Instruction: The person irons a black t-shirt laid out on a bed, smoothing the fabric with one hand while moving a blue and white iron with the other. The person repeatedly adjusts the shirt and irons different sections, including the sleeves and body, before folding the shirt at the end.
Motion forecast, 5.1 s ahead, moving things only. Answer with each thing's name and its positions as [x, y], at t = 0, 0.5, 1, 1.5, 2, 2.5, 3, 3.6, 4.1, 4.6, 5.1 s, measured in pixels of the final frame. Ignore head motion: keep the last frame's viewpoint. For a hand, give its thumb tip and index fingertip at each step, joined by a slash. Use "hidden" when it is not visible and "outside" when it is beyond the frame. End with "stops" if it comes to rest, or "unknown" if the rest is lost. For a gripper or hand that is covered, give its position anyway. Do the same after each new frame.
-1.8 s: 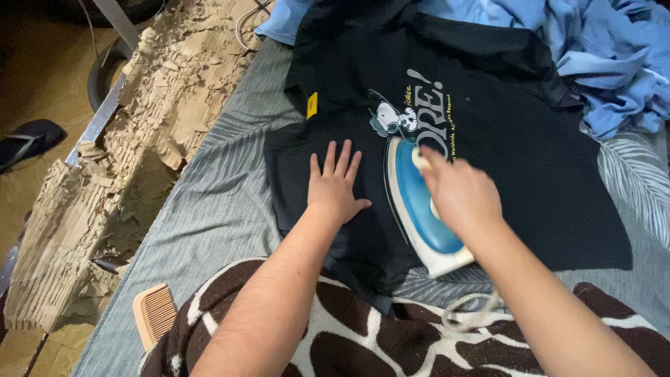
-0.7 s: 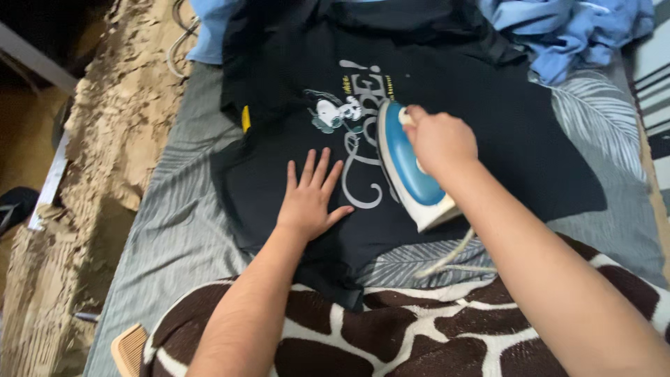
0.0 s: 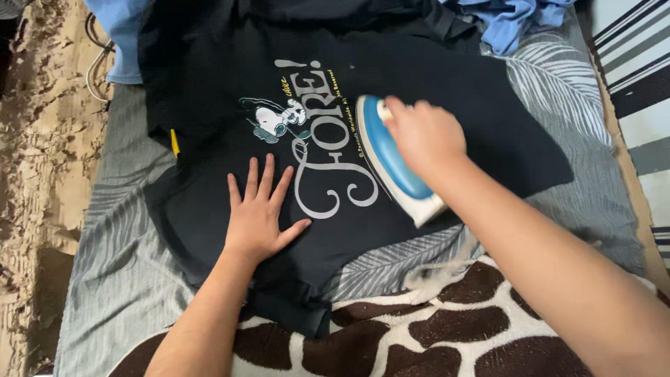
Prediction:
blue and white iron: [400, 160] [437, 197] [437, 146] [478, 192] [495, 184] [512, 176] [533, 207] [541, 203] outside outside outside
left hand: [309, 222]/[289, 166] [307, 223]/[288, 166] [300, 222]/[286, 169] [299, 224]/[286, 172] [302, 230]/[288, 184] [387, 239]/[364, 196] [384, 240]/[362, 198] [376, 239]/[357, 198] [366, 234]/[353, 195] [366, 237]/[351, 197] [362, 238]/[347, 198]
right hand: [386, 121]/[389, 102] [422, 171]/[423, 135] [424, 115]/[434, 93] [474, 164]/[482, 136] [490, 160]/[496, 128] [520, 148]/[536, 129] [538, 191]/[544, 157] [545, 191]/[547, 155] outside outside outside

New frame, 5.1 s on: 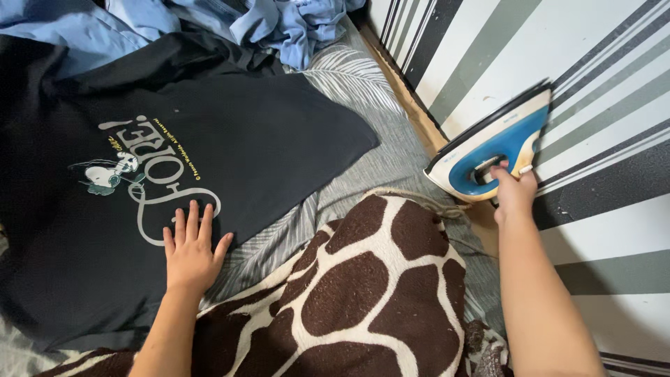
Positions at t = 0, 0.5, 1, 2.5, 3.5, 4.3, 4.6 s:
blue and white iron: [494, 150] [489, 139] [481, 147] [452, 152] stops
black printed t-shirt: [167, 160] [167, 160] [167, 160] [125, 167] [203, 198] stops
left hand: [230, 236]/[207, 206] [230, 236]/[205, 205] [228, 236]/[205, 204] [61, 295]/[68, 272] [78, 268]/[53, 254] [40, 289]/outside [44, 297]/outside
right hand: [493, 170]/[505, 158] [491, 159]/[507, 145] [473, 167]/[487, 161] [312, 163]/[307, 159] [345, 123]/[345, 113] [365, 101]/[375, 107] [361, 113]/[375, 103]

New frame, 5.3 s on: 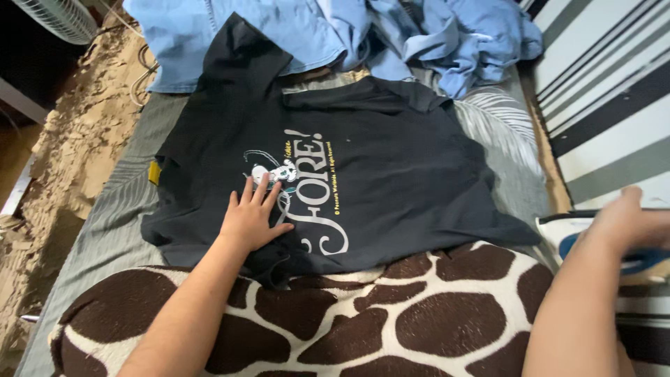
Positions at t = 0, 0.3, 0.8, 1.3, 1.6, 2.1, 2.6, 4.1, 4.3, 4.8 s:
blue and white iron: [591, 241] [617, 241] [584, 160] [301, 192] [261, 189] [266, 203] [265, 195] [307, 197] [312, 202] [329, 198]
left hand: [291, 226]/[278, 182] [289, 232]/[275, 185] [244, 220]/[231, 183] [215, 221]/[201, 184] [225, 224]/[194, 169] [225, 228]/[193, 171] [229, 223]/[204, 167] [264, 205]/[243, 171] stops
right hand: [629, 192]/[668, 193] [627, 248]/[669, 268] [589, 173]/[628, 164] [288, 185]/[287, 161] [243, 176]/[248, 154] [249, 195]/[251, 170] [245, 179]/[247, 153] [292, 174]/[285, 144] [300, 180]/[295, 150] [318, 176]/[316, 146]

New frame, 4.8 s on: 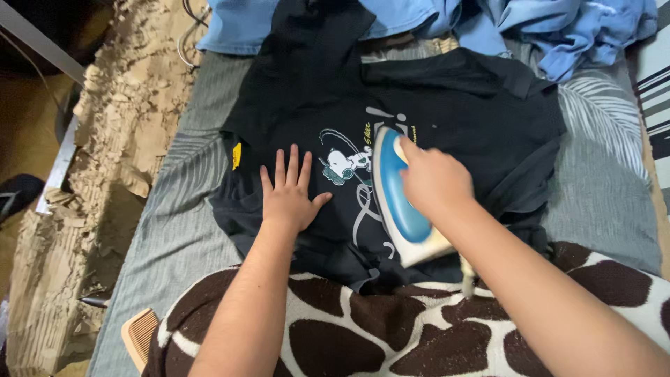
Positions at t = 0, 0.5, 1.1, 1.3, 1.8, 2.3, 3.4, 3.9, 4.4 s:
blue and white iron: [408, 199] [417, 158] [433, 201] [442, 161] outside outside outside outside outside
black printed t-shirt: [403, 162] [403, 162] [403, 162] [403, 162] [403, 162] [446, 185] [419, 180] [410, 171] [400, 169]
left hand: [330, 195]/[306, 152] [334, 196]/[309, 151] [334, 199]/[309, 153] [330, 200]/[306, 155] [359, 215]/[351, 169] [574, 222]/[555, 211] [532, 272]/[532, 264] [551, 194]/[542, 197] [508, 101]/[503, 84]
right hand: [402, 174]/[403, 139] [411, 133]/[414, 102] [431, 179]/[429, 143] [440, 140]/[455, 103] outside outside outside outside outside

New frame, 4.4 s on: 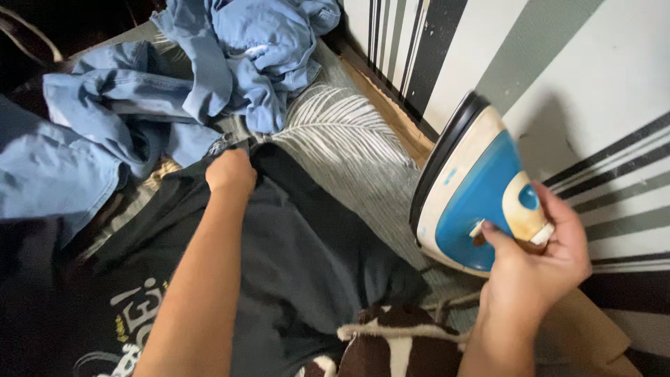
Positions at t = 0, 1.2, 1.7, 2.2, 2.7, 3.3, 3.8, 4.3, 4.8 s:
blue and white iron: [482, 194] [470, 197] [474, 199] [400, 192] [214, 327] [228, 317] [221, 281] [246, 306] [265, 294]
black printed t-shirt: [225, 283] [185, 296] [187, 309] stops
left hand: [252, 169]/[239, 157] [347, 236]/[347, 222] [366, 249]/[378, 214] [176, 355]/[138, 331] outside/[135, 356] [182, 346]/[153, 330] [191, 346]/[145, 330] [194, 336]/[154, 317] [199, 337]/[159, 316]
right hand: [488, 216]/[536, 182] [479, 221]/[520, 190] [486, 225]/[528, 194] [419, 220]/[447, 186] [208, 315]/[173, 307] [209, 320]/[177, 287] [190, 282]/[188, 245] [213, 300]/[220, 265] [236, 287]/[237, 249]

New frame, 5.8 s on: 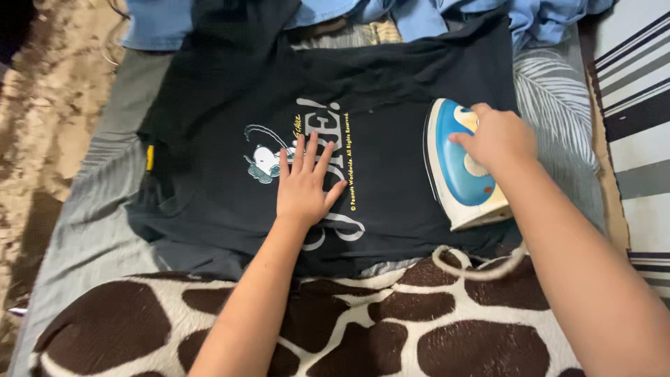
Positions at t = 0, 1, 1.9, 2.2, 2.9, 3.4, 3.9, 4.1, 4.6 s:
blue and white iron: [466, 165] [500, 169] [486, 176] [434, 179] [441, 181] [360, 189] [488, 182] [494, 194] [466, 173]
left hand: [345, 183]/[330, 143] [330, 209]/[313, 171] [329, 214]/[309, 179] [319, 213]/[286, 177] [303, 215]/[266, 184] [303, 213]/[259, 181] [310, 208]/[268, 177] [316, 206]/[277, 174] [322, 204]/[284, 170]
right hand: [454, 142]/[475, 114] [487, 144]/[508, 115] [467, 175]/[459, 156] [413, 173]/[432, 144] [396, 177]/[428, 156] [338, 193]/[370, 163] [463, 172]/[502, 157] [472, 181]/[514, 168] [441, 154]/[480, 120]

